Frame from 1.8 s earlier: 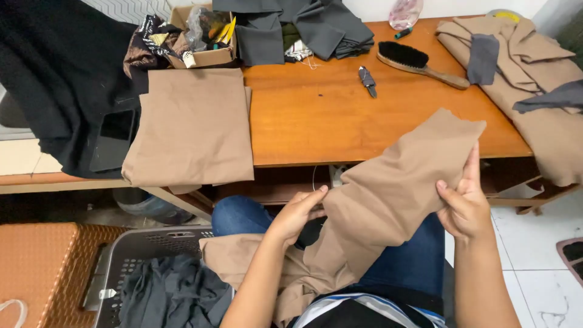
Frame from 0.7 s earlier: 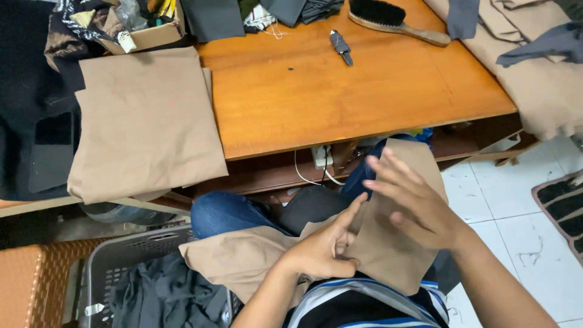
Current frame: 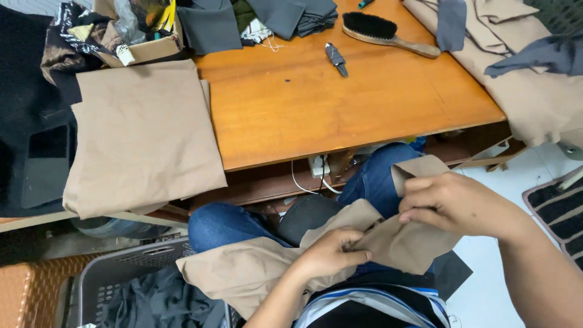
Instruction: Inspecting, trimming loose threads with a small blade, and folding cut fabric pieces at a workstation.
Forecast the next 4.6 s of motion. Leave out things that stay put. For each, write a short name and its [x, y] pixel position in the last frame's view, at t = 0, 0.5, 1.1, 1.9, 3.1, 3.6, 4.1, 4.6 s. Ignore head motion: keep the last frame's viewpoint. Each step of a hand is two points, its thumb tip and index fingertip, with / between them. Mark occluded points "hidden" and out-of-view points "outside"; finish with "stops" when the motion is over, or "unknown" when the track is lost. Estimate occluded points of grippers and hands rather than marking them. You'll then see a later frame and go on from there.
tan cut fabric piece: [373, 242] [328, 239] [308, 236] [314, 235] [306, 244] [307, 247] stops
small dark thread-cutting blade: [336, 59] [336, 59] [336, 59] [328, 52] [325, 237] [332, 246] stops
left hand: [373, 254]/[350, 255] [290, 210]/[286, 228] [283, 205]/[274, 215] [298, 213]/[285, 213] [297, 219]/[284, 218] [305, 223]/[284, 221] stops
right hand: [401, 219]/[403, 220] [358, 242]/[372, 258] [333, 234]/[329, 247] [335, 75]/[328, 53] [323, 223]/[305, 227] [325, 230]/[311, 229] [321, 228]/[315, 248] [320, 227]/[309, 244]

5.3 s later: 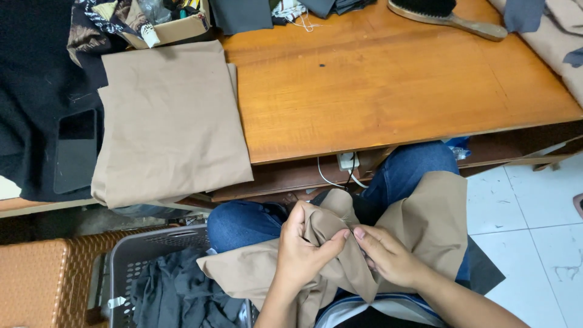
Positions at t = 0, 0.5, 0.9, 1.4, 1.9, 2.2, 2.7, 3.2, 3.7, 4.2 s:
small dark thread-cutting blade: [363, 250] [366, 251] [365, 251] [362, 247] [362, 249] [362, 248] [366, 249] [366, 250] [367, 249] [354, 230]
left hand: [347, 232]/[325, 225] [348, 231]/[325, 226] [350, 234]/[329, 225] [348, 232]/[330, 225] [348, 230]/[328, 225] [348, 231]/[328, 226] [351, 232]/[332, 222] [354, 233]/[336, 221] [352, 230]/[336, 222] [351, 229]/[329, 224]
right hand: [356, 231]/[344, 252] [358, 231]/[354, 248] [358, 231]/[361, 252] [359, 231]/[364, 253] [357, 231]/[362, 251] [357, 231]/[361, 255] [357, 228]/[352, 253] [358, 227]/[359, 253] [359, 229]/[363, 254] [358, 231]/[372, 252]

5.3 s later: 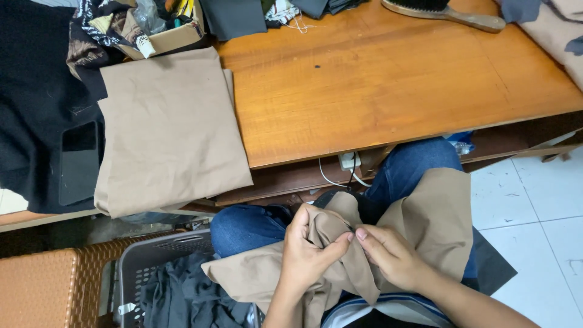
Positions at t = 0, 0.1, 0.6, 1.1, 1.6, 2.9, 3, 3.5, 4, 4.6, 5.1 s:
small dark thread-cutting blade: [354, 231] [354, 231] [376, 235] [405, 222] [403, 226] [376, 255] stops
left hand: [350, 233]/[330, 227] [350, 233]/[330, 227] [347, 229]/[327, 228] [314, 217]/[319, 230] [345, 234]/[321, 227] [353, 237]/[329, 227] stops
right hand: [358, 231]/[370, 255] [359, 231]/[371, 255] [348, 254]/[363, 240] [373, 227]/[396, 231] [384, 234]/[394, 236] [362, 233]/[354, 258] [362, 232]/[363, 260] [368, 238]/[355, 231] [360, 232]/[348, 253] [364, 230]/[362, 258] [362, 228]/[352, 253]

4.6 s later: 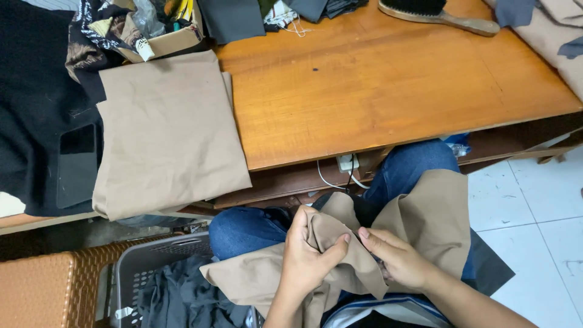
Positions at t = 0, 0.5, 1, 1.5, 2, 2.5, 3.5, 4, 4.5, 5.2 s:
left hand: [348, 236]/[326, 229] [350, 237]/[327, 230] [350, 237]/[327, 229] [351, 239]/[324, 229] [350, 237]/[326, 228] [353, 238]/[329, 229] [354, 239]/[329, 227] [356, 239]/[331, 229] stops
right hand: [361, 231]/[359, 259] [359, 230]/[349, 254] [359, 227]/[346, 236] [357, 228]/[346, 251] [358, 228]/[357, 253] [356, 229]/[355, 252] [356, 228]/[357, 253] [358, 229]/[357, 255] [358, 228]/[357, 256] [359, 229]/[347, 249]

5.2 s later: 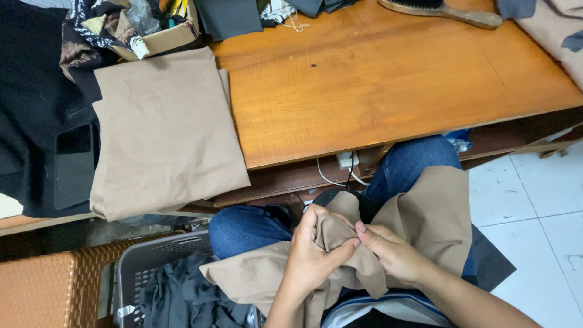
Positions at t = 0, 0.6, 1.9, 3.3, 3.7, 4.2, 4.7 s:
tan cut fabric piece: [357, 266] [356, 254] [353, 232] [356, 230] [356, 232] stops
left hand: [358, 239]/[331, 225] [345, 227]/[327, 219] [341, 207]/[325, 200] [347, 210]/[332, 202] stops
right hand: [359, 227]/[346, 247] [372, 203]/[368, 214] [359, 215]/[347, 220] [353, 204]/[363, 225] [355, 207]/[362, 226] [361, 216]/[348, 216] [356, 207]/[351, 225]

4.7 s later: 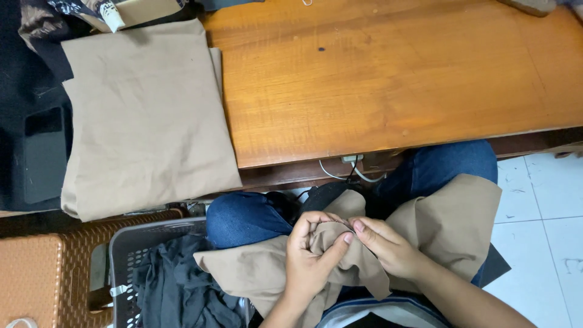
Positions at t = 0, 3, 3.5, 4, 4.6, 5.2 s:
tan cut fabric piece: [357, 260] [325, 124] [542, 170] [518, 137] [294, 86] [313, 108]
left hand: [350, 236]/[333, 225] [267, 183]/[278, 169] [333, 170]/[369, 160] unknown

